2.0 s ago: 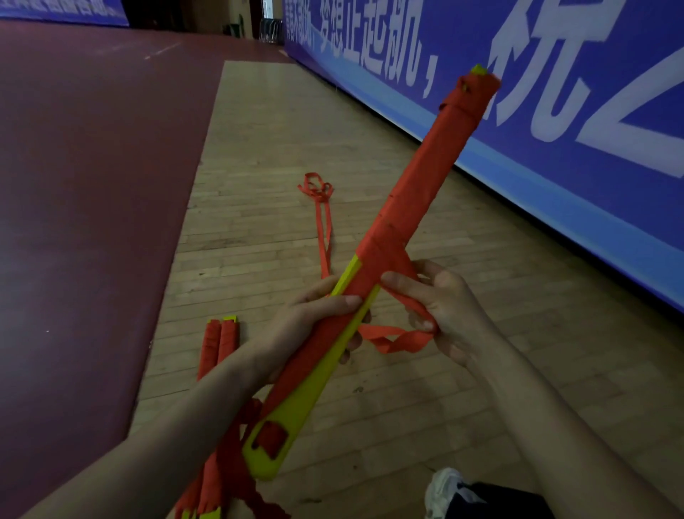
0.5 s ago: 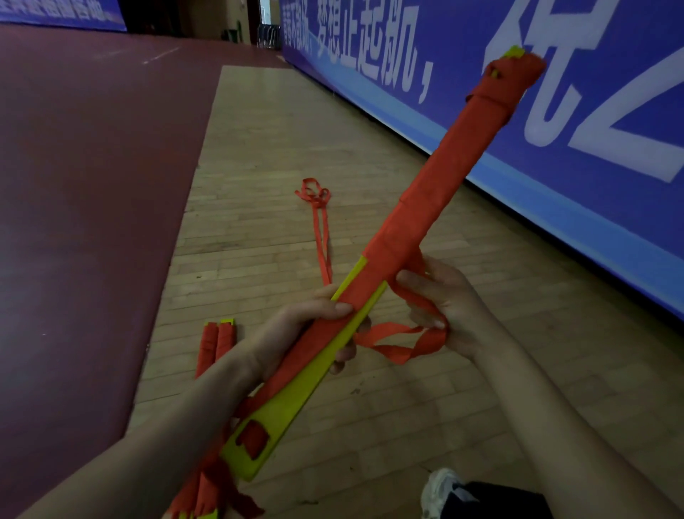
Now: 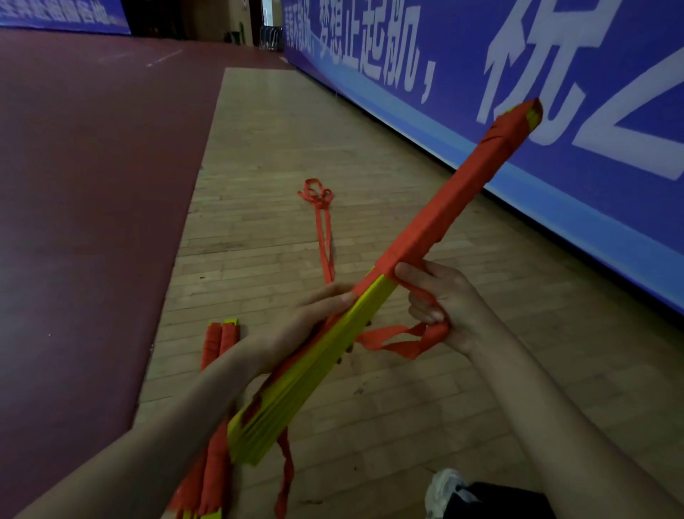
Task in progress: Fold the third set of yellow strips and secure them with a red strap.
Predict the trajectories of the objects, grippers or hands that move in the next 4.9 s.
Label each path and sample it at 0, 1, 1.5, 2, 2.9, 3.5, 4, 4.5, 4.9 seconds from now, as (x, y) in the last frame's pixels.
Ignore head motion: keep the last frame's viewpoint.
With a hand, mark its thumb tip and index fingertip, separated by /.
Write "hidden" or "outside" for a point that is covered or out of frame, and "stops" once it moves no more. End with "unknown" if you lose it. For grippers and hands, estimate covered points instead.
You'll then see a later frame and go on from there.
bundle of yellow strips wrapped in red: (391, 270) (363, 268) (388, 273) (419, 260) (402, 260) (411, 255) (420, 253) (420, 254) (410, 268)
long red strap: (406, 340) (388, 334) (409, 356) (401, 353) (413, 341) (416, 347) (416, 340) (411, 350) (424, 355)
left hand: (361, 296)/(368, 299) (354, 320)/(362, 302) (349, 328)/(358, 324) (376, 343)/(369, 304) (368, 350)/(381, 335) unknown
right hand: (396, 271)/(393, 273) (377, 280)/(380, 282) (372, 301)/(377, 291) (381, 277)/(393, 289) (392, 283)/(389, 283) (399, 291)/(378, 269) (401, 276)/(399, 278) (394, 271)/(394, 283) (400, 314)/(400, 305)

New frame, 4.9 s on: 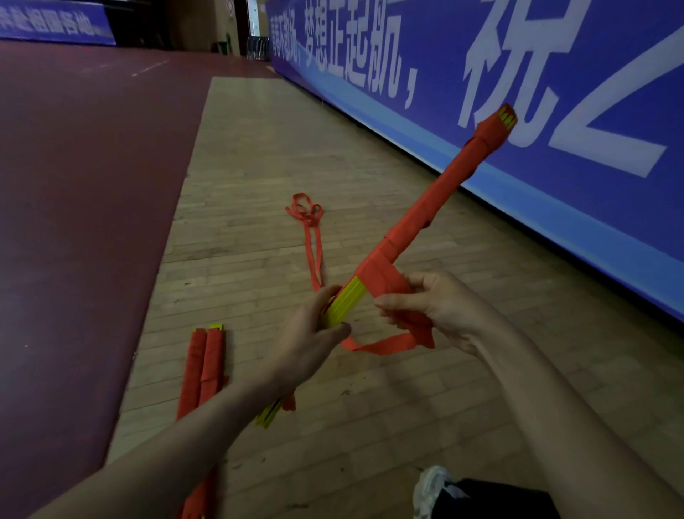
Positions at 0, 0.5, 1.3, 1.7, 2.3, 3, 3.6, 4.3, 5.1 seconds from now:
bundle of yellow strips wrapped in red: (383, 260) (387, 239) (394, 249) (363, 237) (391, 224) (409, 216) (407, 232) (425, 210) (388, 222)
long red strap: (395, 344) (391, 344) (383, 354) (380, 345) (390, 347) (394, 347) (404, 349) (406, 343) (383, 347)
left hand: (350, 321)/(348, 282) (350, 327)/(364, 318) (363, 341)/(348, 302) (347, 335)/(353, 306) (348, 318)/(357, 320) (354, 367)/(358, 335) (331, 364)/(332, 370) (314, 363)/(343, 337) (361, 302)/(369, 321)
right hand: (372, 304)/(373, 295) (366, 279)/(376, 265) (359, 270)/(368, 277) (359, 278)/(361, 270) (357, 278)/(362, 270) (371, 272)/(376, 266) (383, 274)/(388, 274) (389, 268)/(396, 265) (359, 273)/(364, 269)

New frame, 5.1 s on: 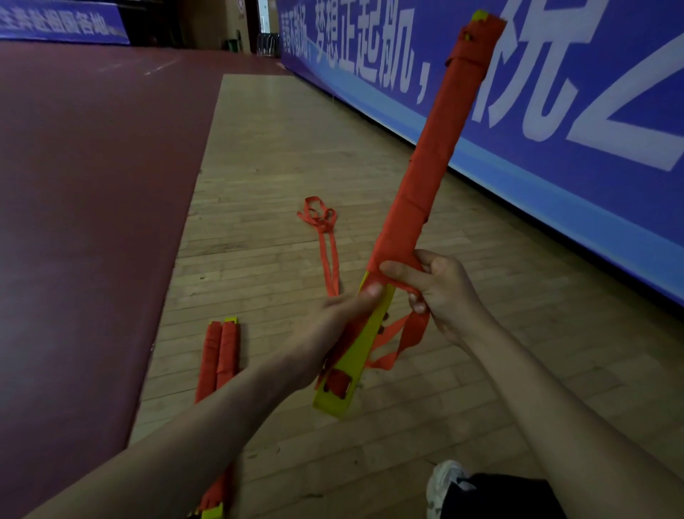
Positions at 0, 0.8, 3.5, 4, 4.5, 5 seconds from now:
bundle of yellow strips wrapped in red: (409, 214) (362, 226) (431, 191) (452, 178) (435, 173) (434, 165)
long red strap: (404, 338) (396, 327) (415, 341) (406, 348) (388, 342) (412, 339)
left hand: (383, 293)/(390, 313) (355, 305)/(354, 300) unknown

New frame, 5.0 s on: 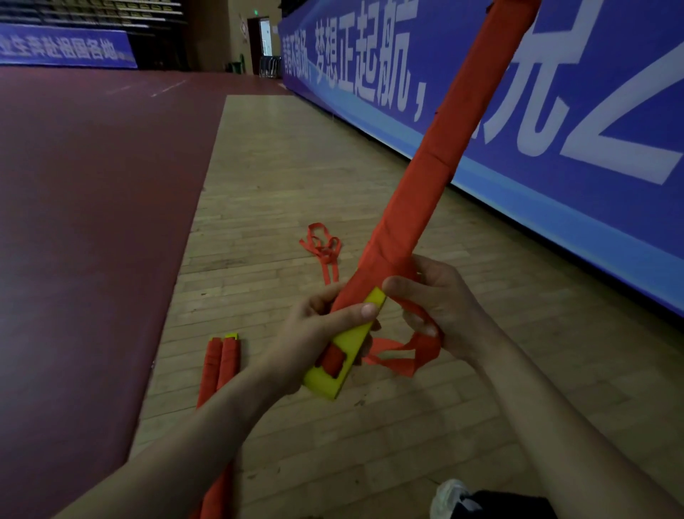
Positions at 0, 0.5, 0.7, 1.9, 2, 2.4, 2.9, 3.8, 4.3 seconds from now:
bundle of yellow strips wrapped in red: (423, 187) (429, 195) (443, 196) (387, 204) (390, 198) (410, 204) (427, 187) (406, 208) (428, 195)
long red strap: (406, 355) (407, 362) (404, 360) (396, 342) (397, 341) (393, 343) (396, 350) (392, 352) (399, 356)
left hand: (384, 313)/(381, 303) (376, 293)/(387, 299) (397, 334)/(375, 307) (364, 322)/(362, 319) (365, 320)/(370, 323) (358, 306)/(387, 325) (364, 319)/(374, 307) (353, 332)/(336, 313) (362, 354)/(369, 346)
right hand: (378, 284)/(375, 272) (375, 279)/(379, 285) (368, 273)/(384, 284) (372, 289)/(388, 290) (374, 284)/(388, 280) (376, 290)/(370, 284) (373, 298)/(371, 287) (367, 319)/(362, 305) (363, 313)/(361, 286)

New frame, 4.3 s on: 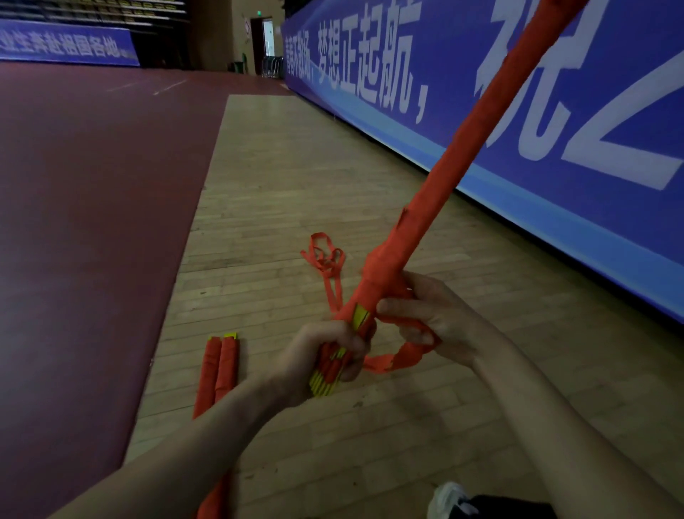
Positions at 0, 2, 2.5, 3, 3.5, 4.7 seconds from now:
bundle of yellow strips wrapped in red: (432, 198) (271, 377) (277, 378) (277, 372) (274, 370) (271, 368)
long red strap: (400, 358) (371, 396) (343, 402) (360, 395) (354, 392) (374, 387)
left hand: (363, 355)/(371, 347) (347, 373)/(364, 322) (347, 370)/(355, 346) (340, 364)/(346, 350) (334, 357)/(340, 347) (341, 329)/(334, 340)
right hand: (365, 314)/(363, 288) (377, 317)/(363, 324) (344, 385)/(340, 351) (343, 357)/(335, 349) (348, 350)/(334, 349) (359, 347)/(365, 349)

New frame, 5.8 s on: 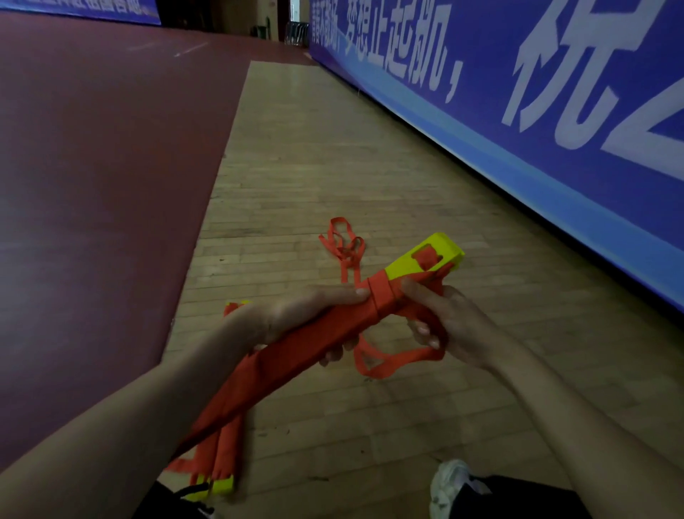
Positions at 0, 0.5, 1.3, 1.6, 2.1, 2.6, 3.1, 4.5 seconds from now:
bundle of yellow strips wrapped in red: (299, 348) (303, 340) (286, 343) (276, 345) (304, 366) (310, 351) (301, 354) (304, 370)
long red strap: (398, 361) (399, 357) (417, 364) (412, 356) (417, 360) (418, 351) (429, 354) (414, 374)
left hand: (359, 301)/(359, 336) (362, 302)/(361, 332) (363, 292)/(361, 308) (378, 306)/(366, 289) (398, 337)/(378, 314) (387, 321)/(375, 326) (374, 307)/(371, 315) unknown
right hand: (400, 285)/(400, 314) (396, 335)/(394, 308) (388, 318)/(400, 332) (398, 276)/(395, 319) (407, 273)/(395, 322) (415, 309)/(419, 318) (416, 319)/(428, 314) (407, 286)/(416, 312)

